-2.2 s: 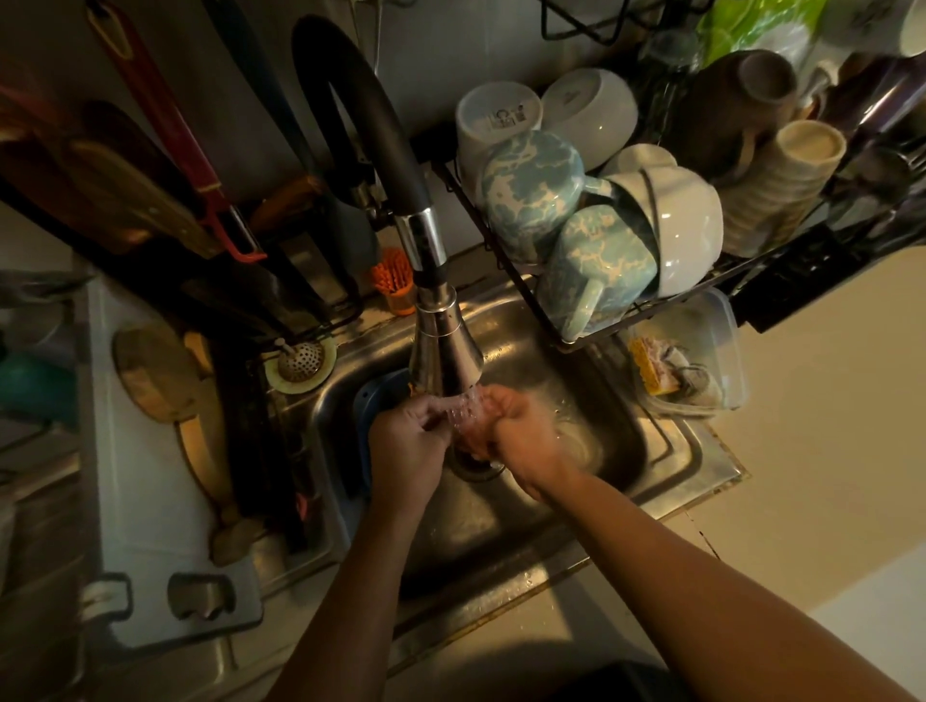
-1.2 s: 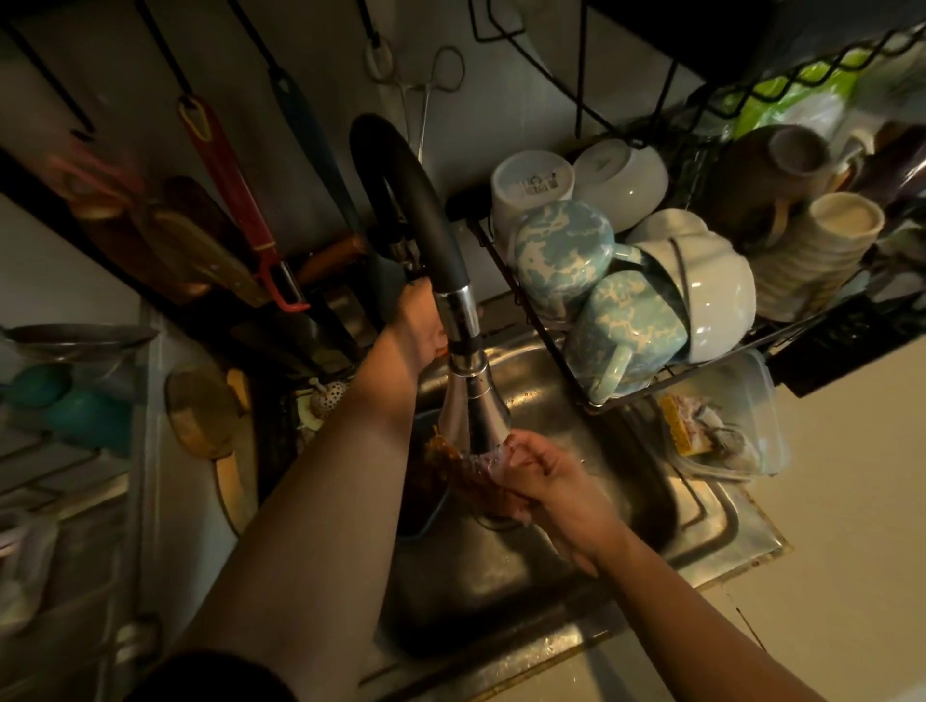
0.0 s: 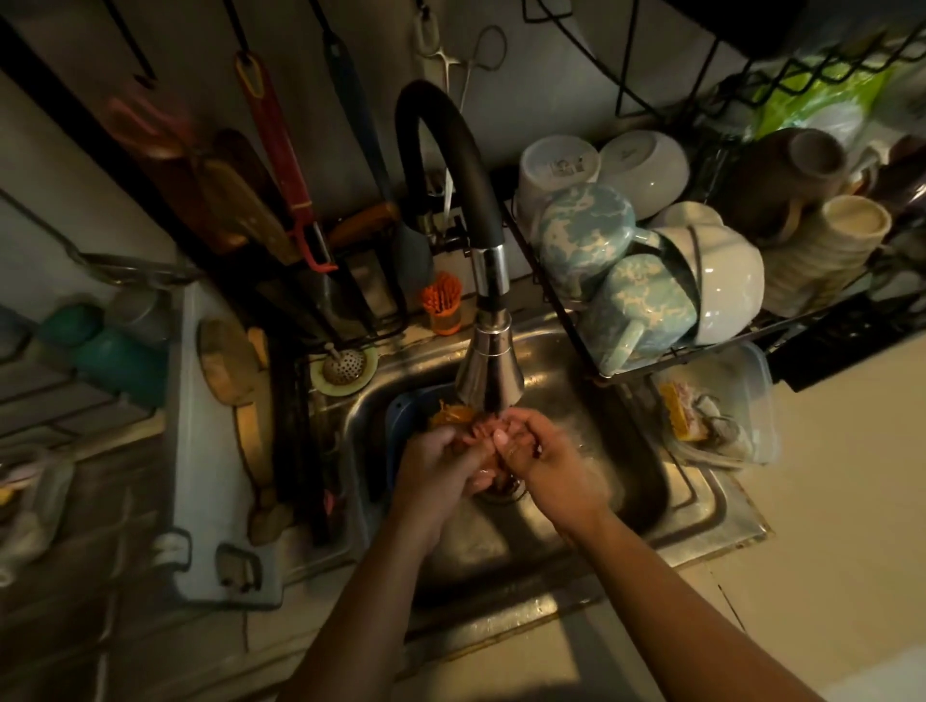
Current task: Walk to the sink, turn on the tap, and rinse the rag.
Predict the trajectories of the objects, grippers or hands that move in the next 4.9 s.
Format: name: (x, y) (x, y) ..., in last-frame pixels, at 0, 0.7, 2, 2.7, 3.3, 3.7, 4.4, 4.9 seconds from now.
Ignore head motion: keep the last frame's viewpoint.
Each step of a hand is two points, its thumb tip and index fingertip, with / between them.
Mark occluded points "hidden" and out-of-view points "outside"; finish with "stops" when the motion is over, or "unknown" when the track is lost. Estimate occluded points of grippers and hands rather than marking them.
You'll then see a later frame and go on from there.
pink rag: (486, 446) (497, 456) (486, 453) (482, 463) (482, 470) (495, 477) (486, 463) (502, 457)
left hand: (491, 439)/(496, 432) (501, 464)/(499, 419) (477, 447)/(485, 438) (469, 455)/(473, 435) (466, 458)/(476, 439) (478, 464)/(495, 450) (468, 460)/(473, 437) (499, 444)/(486, 432)
right hand: (500, 440)/(497, 421) (493, 470)/(486, 451) (489, 456)/(488, 453) (482, 465)/(485, 465) (476, 456)/(471, 461) (491, 486)/(479, 481) (479, 476)/(473, 450) (500, 461)/(499, 455)

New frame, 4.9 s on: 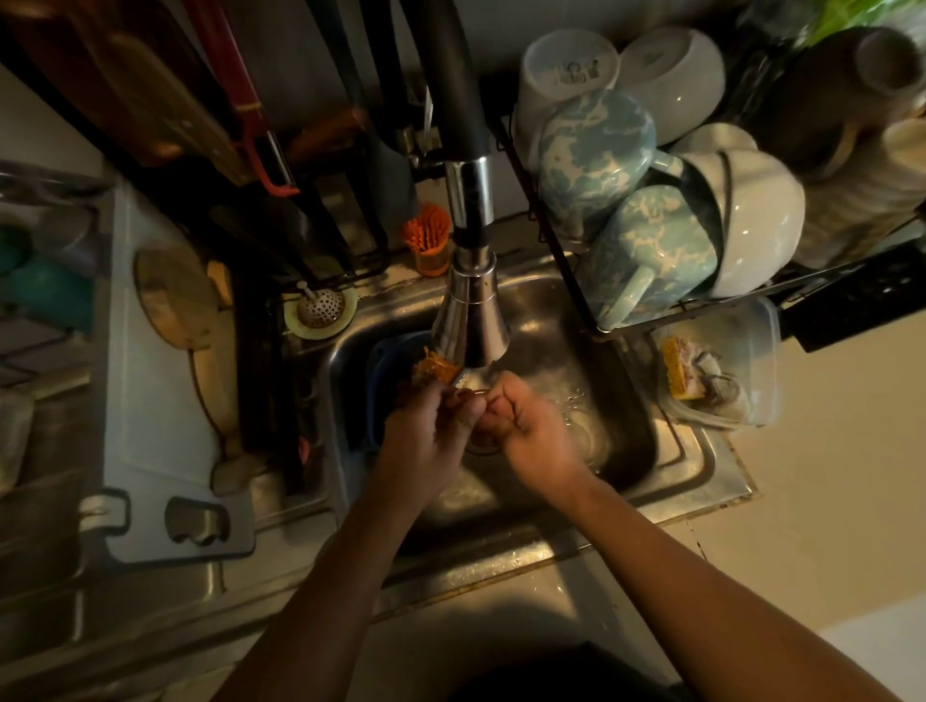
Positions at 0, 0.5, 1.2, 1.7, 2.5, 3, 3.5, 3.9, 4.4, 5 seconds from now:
pink rag: (485, 412) (488, 418) (486, 415) (489, 418) (480, 415) (483, 416) (488, 431) (494, 419) (487, 412) (488, 406)
left hand: (481, 400)/(469, 385) (467, 403)/(477, 390) (475, 412)/(487, 398) (470, 419)/(483, 397) (473, 407)/(476, 389) (477, 416)/(481, 397) (481, 412)/(478, 398) (469, 424)/(483, 408) (460, 398)/(468, 385) (471, 402)/(475, 390)
right hand: (483, 416)/(481, 411) (514, 390)/(486, 394) (484, 414)/(475, 424) (491, 410)/(476, 418) (469, 424)/(468, 407) (486, 427)/(489, 425) (493, 413)/(476, 413) (491, 429)/(489, 427) (503, 389)/(475, 388) (493, 410)/(470, 417)

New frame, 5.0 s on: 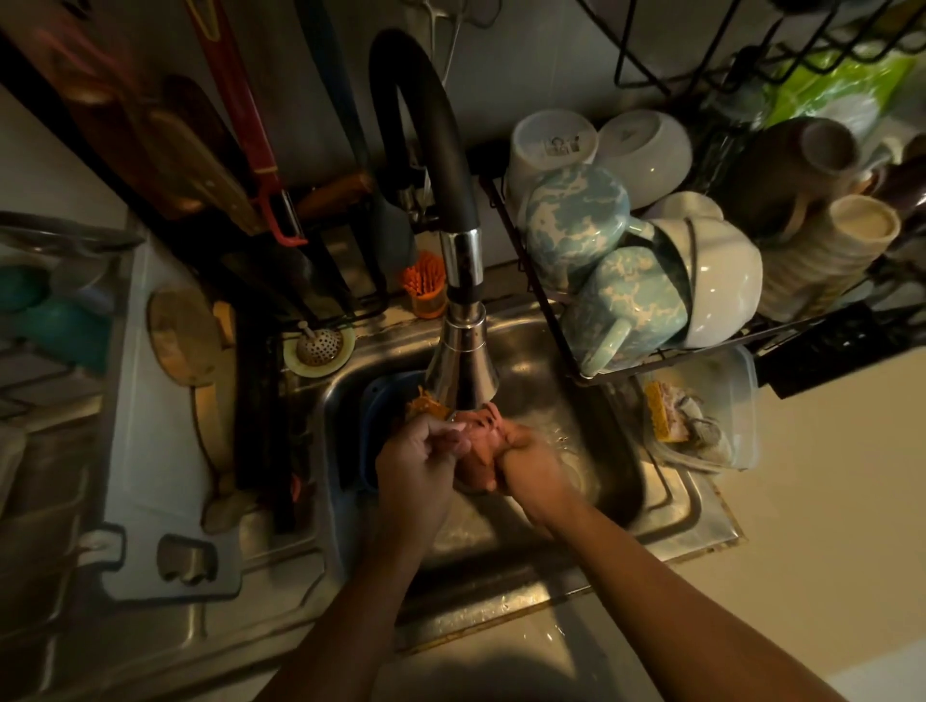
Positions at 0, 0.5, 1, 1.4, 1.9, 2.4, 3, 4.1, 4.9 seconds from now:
pink rag: (479, 446) (474, 447) (463, 446) (475, 459) (461, 461) (478, 463) (461, 452) (494, 462) (492, 455)
left hand: (462, 442)/(466, 430) (450, 433)/(455, 427) (440, 435)/(453, 424) (443, 447)/(467, 433) (437, 460)/(456, 442) (448, 456)/(468, 438) (446, 452)/(459, 433) (477, 450)/(475, 433) (470, 443)/(479, 451)
right hand: (484, 450)/(461, 456) (479, 450)/(471, 429) (476, 431)/(458, 422) (483, 476)/(458, 471) (469, 468)/(459, 452) (481, 453)/(460, 438) (471, 468)/(469, 453) (480, 462)/(472, 458) (491, 456)/(499, 454)

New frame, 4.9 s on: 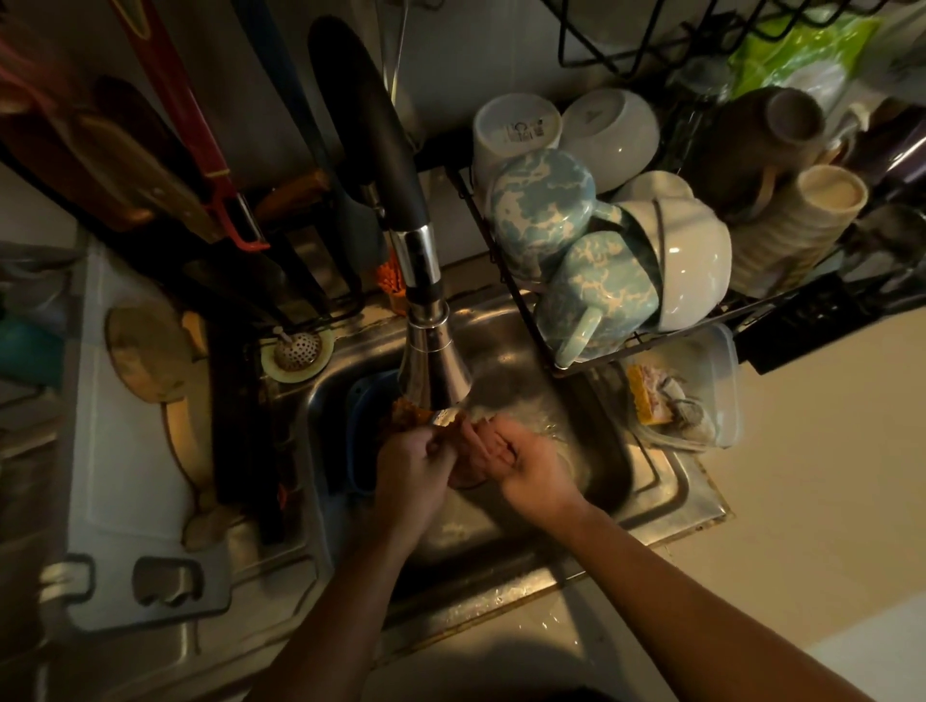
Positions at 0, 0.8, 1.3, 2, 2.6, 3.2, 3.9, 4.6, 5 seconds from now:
pink rag: (476, 450) (470, 455) (464, 449) (481, 485) (447, 468) (468, 452) (451, 484) (534, 502) outside
left hand: (453, 440)/(463, 447) (441, 449)/(455, 457) (454, 447)/(463, 442) (446, 464)/(467, 459) (416, 462)/(439, 454) (431, 416)/(440, 417) (438, 471)/(452, 468) (507, 515)/(513, 462) outside
right hand: (475, 452)/(482, 449) (480, 457)/(482, 459) (479, 456)/(474, 447) (473, 469)/(447, 475) (456, 467)/(461, 480) (478, 468)/(473, 440) (472, 480)/(474, 479) (569, 521)/(564, 475) outside

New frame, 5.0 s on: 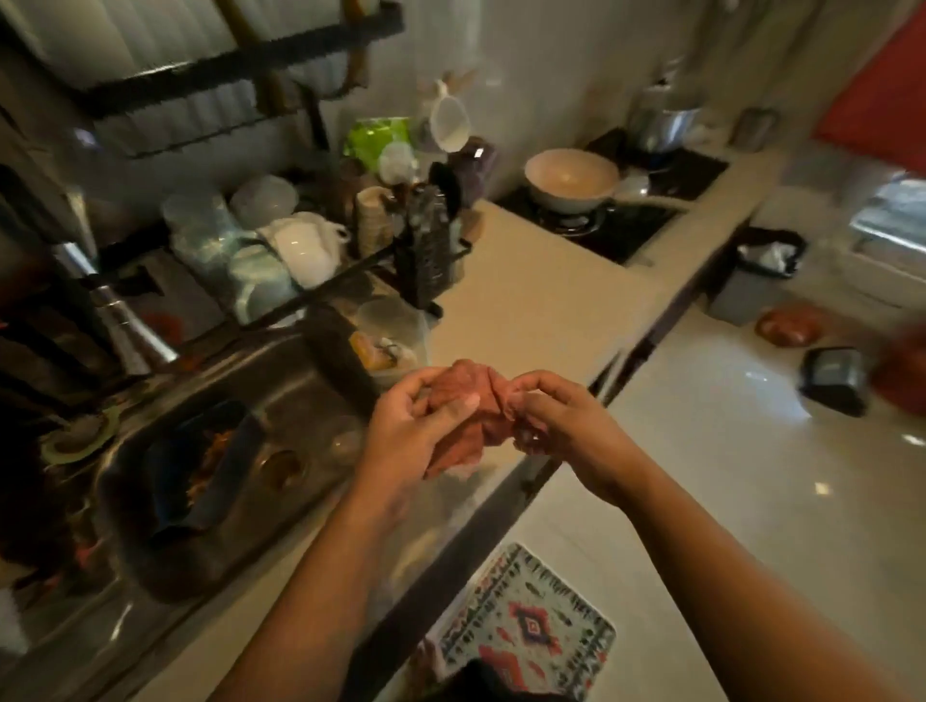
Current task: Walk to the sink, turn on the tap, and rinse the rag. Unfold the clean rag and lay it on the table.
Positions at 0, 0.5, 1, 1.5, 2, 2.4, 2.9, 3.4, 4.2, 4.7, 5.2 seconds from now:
pink rag: (469, 412) outside outside hidden hidden hidden hidden hidden hidden hidden hidden
left hand: (474, 402)/(461, 374) outside outside unknown
right hand: (506, 396)/(501, 402) outside outside unknown

